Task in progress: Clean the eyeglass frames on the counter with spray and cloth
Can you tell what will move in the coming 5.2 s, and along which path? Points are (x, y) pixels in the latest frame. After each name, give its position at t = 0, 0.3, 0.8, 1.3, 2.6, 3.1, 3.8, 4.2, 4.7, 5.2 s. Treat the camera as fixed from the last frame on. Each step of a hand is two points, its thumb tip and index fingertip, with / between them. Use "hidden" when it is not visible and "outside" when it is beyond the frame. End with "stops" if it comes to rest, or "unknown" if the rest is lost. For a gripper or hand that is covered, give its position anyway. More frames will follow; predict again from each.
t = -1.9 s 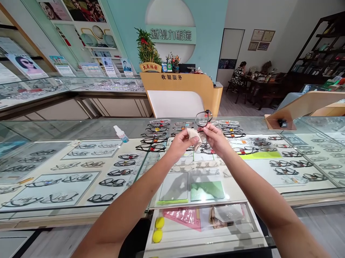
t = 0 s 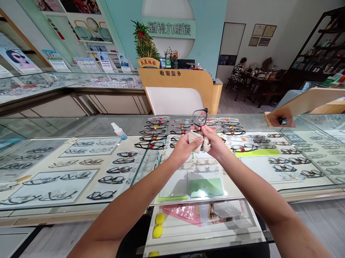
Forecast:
black-framed eyeglasses: (202, 128) (200, 129) (200, 129) (201, 128) (198, 130) (201, 128) (197, 129) (202, 127) (198, 130) (197, 136)
beige cleaning cloth: (197, 140) (196, 140) (197, 140) (198, 142) (195, 141) (197, 139) (194, 140) (191, 132) (190, 131) (185, 129)
left hand: (205, 139)/(202, 136) (202, 135)/(198, 134) (194, 129)/(200, 131) (202, 136)/(200, 138) (199, 132)/(196, 139) (205, 142)/(202, 139) (196, 130)/(197, 134) (188, 125)/(194, 128) (193, 129)/(196, 127) (184, 122)/(189, 125)
right hand: (201, 126)/(199, 130) (199, 129)/(199, 132) (201, 128)/(200, 130) (202, 128)/(201, 131) (199, 130)/(200, 133) (203, 127)/(202, 130) (199, 130)/(198, 132) (203, 126)/(203, 130) (195, 131)/(197, 135) (197, 133)/(199, 137)

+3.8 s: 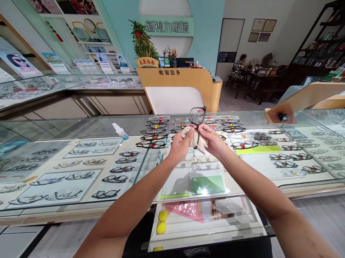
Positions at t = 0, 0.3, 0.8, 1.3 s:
black-framed eyeglasses: (197, 127) (202, 125) (198, 128) (197, 134)
beige cleaning cloth: (195, 138) (191, 130) (190, 129) (185, 127)
left hand: (196, 128)/(197, 132) (187, 123)/(194, 126) (193, 128)/(197, 125) (184, 120)/(189, 123)

